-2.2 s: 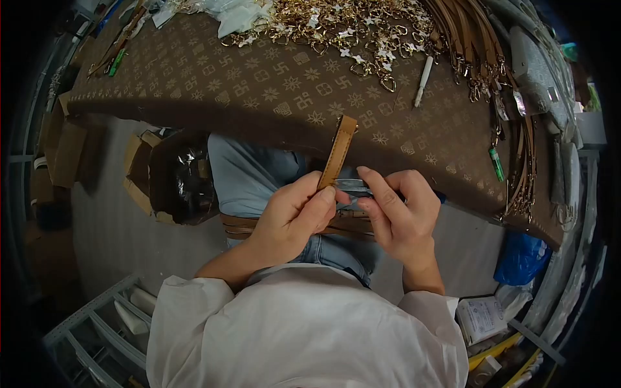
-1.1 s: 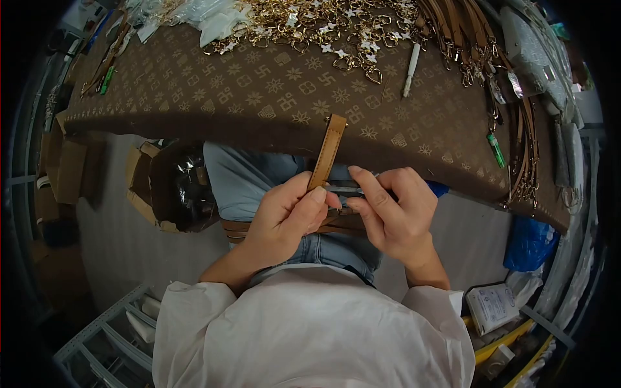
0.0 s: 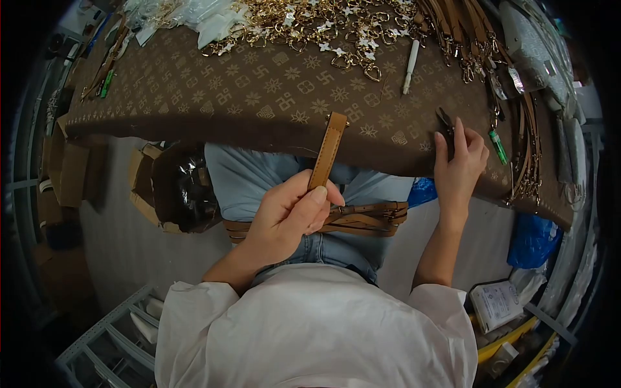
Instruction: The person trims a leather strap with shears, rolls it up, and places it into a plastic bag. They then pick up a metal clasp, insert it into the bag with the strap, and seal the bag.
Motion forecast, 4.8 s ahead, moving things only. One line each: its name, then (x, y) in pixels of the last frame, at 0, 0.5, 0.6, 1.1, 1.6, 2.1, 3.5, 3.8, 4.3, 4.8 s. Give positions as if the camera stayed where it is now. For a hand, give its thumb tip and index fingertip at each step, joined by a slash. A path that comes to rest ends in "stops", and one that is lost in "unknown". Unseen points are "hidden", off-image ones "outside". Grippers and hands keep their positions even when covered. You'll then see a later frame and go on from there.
long brown leather strap: (324, 165) (307, 175) (313, 175) (325, 176) (326, 186) (325, 187) (405, 204) (392, 194) (256, 155) (236, 152)
short brown leather strap: hidden hidden hidden hidden hidden hidden outside (340, 48) (268, 138) (251, 132)
left hand: (320, 191)/(336, 204) (270, 142)/(301, 145) (263, 141)/(299, 139) (279, 149)/(308, 139) (307, 191)/(320, 161) (309, 174)/(320, 150) outside (258, 102)/(281, 96) (234, 173)/(257, 175) (216, 178)/(233, 194)
right hand: (443, 134)/(455, 122) (345, 201)/(342, 201) (354, 199)/(350, 201) (368, 196)/(363, 200) (347, 203)/(339, 204) (344, 208)/(341, 205) (427, 228)/(416, 235) (416, 210)/(408, 206) (274, 135)/(281, 120) (269, 128)/(263, 118)

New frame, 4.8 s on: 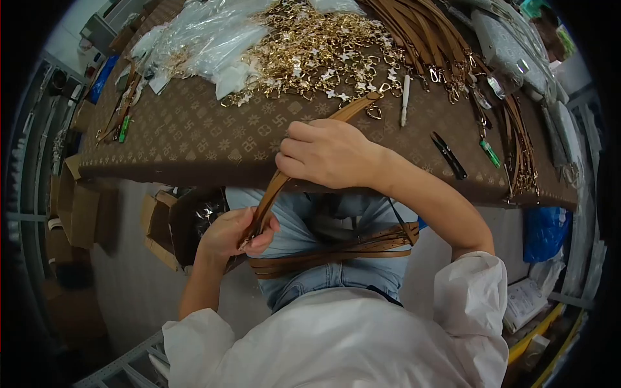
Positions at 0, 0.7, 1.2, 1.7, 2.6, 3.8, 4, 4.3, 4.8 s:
long brown leather strap: (272, 192) (245, 189) (340, 238) (352, 248) (366, 234) (358, 216) (366, 235) (338, 225) (333, 225)
short brown leather strap: (283, 175) (237, 186) (329, 225) hidden hidden hidden hidden hidden hidden
left hand: (255, 216)/(271, 229) (120, 217)/(140, 183) (345, 260)/(347, 231) (352, 240)/(345, 269) (373, 252)/(359, 248) (372, 262)/(352, 230) (366, 242)/(349, 246) (296, 193)/(326, 233) (253, 192)/(299, 208)
right hand: (299, 170)/(294, 162) (294, 239)/(294, 223) (362, 248)/(354, 264) (361, 255)/(362, 234) (397, 234)/(395, 230) (386, 249)/(389, 252) (384, 223)/(388, 220) (397, 213)/(392, 218) (396, 231)/(391, 214)

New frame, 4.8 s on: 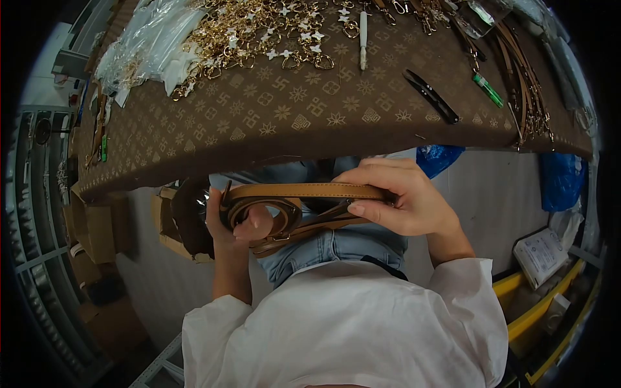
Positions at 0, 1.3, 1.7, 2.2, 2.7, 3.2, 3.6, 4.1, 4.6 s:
long brown leather strap: (277, 206) (287, 170) (308, 187) (299, 206) (296, 207) (299, 208) (301, 208) (305, 208) (297, 191)
black thread shears: (432, 97) (432, 97) (427, 93) (392, 156) (334, 195) (334, 199) (336, 200) (419, 84) (429, 73)
left hand: (198, 184)/(247, 190) (293, 180)/(299, 165) (284, 176)/(304, 175) (274, 202)/(304, 211) (282, 207)/(307, 198) (284, 208)/(313, 202) (285, 206)/(318, 206) (281, 206)/(314, 210) (303, 236)/(308, 206)
right hand: (353, 205)/(343, 185) (311, 182)/(308, 182) (419, 99)/(432, 85) (371, 162)/(368, 134) (330, 210)/(318, 180) (332, 212)/(322, 183) (336, 211)/(329, 183) (409, 101)/(412, 79) (322, 171)/(312, 159)

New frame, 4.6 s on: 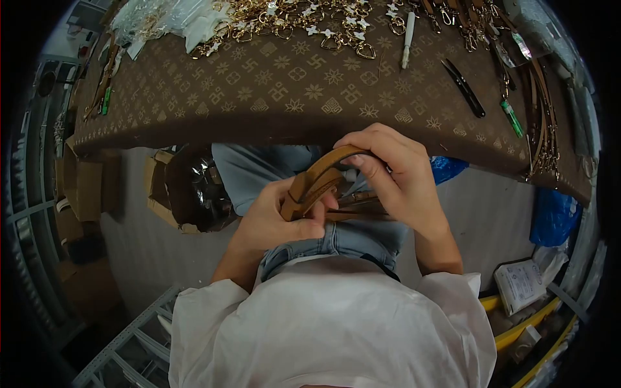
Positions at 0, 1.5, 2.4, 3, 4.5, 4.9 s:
long brown leather strap: (323, 178) (407, 100) (398, 103) (396, 105) (320, 157) (276, 153)
left hand: (323, 228)/(328, 196) (211, 28)/(210, 34) (185, 22)/(184, 19) (183, 12)/(178, 16) (259, 123)/(257, 92) (266, 106)/(266, 101)
right hand: (355, 162)/(346, 147) (372, 129)/(421, 75) (373, 131)/(424, 74) (377, 133)/(424, 74) (335, 186)/(336, 114) (303, 179)/(274, 121)

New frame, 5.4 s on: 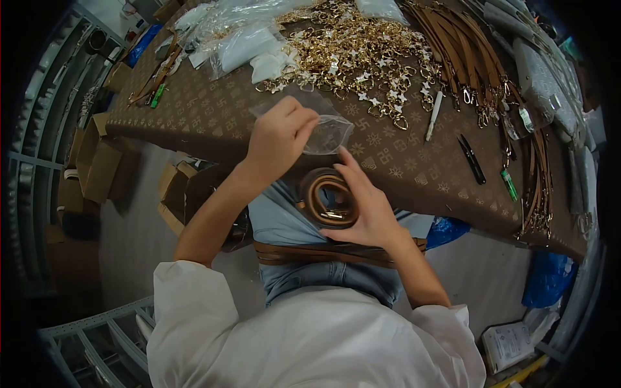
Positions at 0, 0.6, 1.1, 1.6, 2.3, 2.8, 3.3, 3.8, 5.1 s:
long brown leather strap: (328, 199) (366, 172) (319, 149) (308, 129) (303, 125) (301, 121) (305, 119) (340, 198) hidden
clear plastic zip bag: (309, 121) (343, 129) (310, 146) (315, 137) (306, 129) (304, 126) (311, 129) (340, 195) (350, 234)
gold metal clasp charm: hidden hidden hidden (395, 106) (341, 153) (335, 138) (338, 133) (355, 190) hidden
left hand: (311, 119)/(312, 117) (332, 190)/(333, 174) (332, 168)/(336, 153) (324, 174)/(324, 210) (326, 150)/(325, 147) (318, 140)/(318, 141) (328, 171)/(338, 153) (312, 178)/(329, 159) (342, 232)/(340, 224)
right hand: (333, 218)/(339, 165) (348, 200)/(399, 144) (342, 198)/(355, 171) (404, 104)/(411, 106) (361, 133)/(364, 132) (346, 142)/(350, 136) (368, 162)/(370, 147) (384, 196)/(388, 185) (356, 224)/(359, 222)

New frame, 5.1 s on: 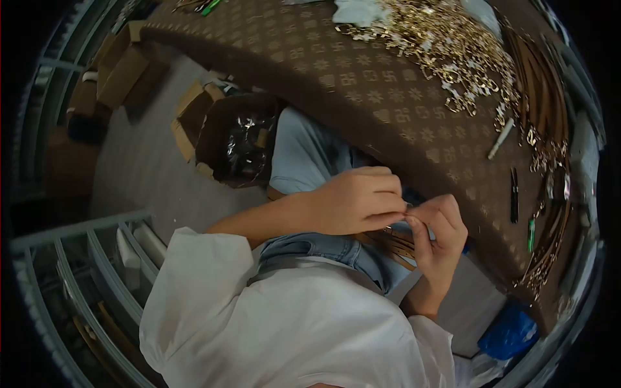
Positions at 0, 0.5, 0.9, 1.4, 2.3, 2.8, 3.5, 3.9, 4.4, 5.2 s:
long brown leather strap: hidden (368, 200) (359, 197) (268, 140) hidden hidden hidden hidden hidden hidden
black thread shears: (514, 195) (514, 195) (514, 195) (514, 195) (514, 195) (514, 195) (516, 191) (523, 206) (506, 185) (508, 195)
clear plastic zip bag: (401, 223) (376, 201) (361, 192) (266, 134) hidden hidden hidden hidden hidden hidden
gold metal clasp charm: hidden (370, 196) (355, 194) hidden hidden hidden hidden hidden hidden hidden
long brown leather strap: hidden hidden hidden (366, 230) (374, 234) (391, 239) (425, 180) (426, 200) (427, 201) (423, 220)
left hand: (392, 217)/(395, 209) (342, 200)/(344, 195) (324, 182)/(326, 180) (248, 147)/(245, 140) (362, 240)/(353, 244) (386, 240)/(386, 237) (405, 189)/(423, 189) (408, 214)/(427, 206) (416, 203)/(414, 214) (407, 227)/(417, 227)
right hand: (411, 216)/(415, 215) (406, 201)/(409, 203) (392, 189)/(391, 190) (381, 244)/(384, 241) (414, 268)/(418, 248) (403, 246)/(404, 236) (522, 198)/(527, 197) (521, 213)/(519, 211) (496, 204)/(501, 195) (446, 210)/(434, 219)

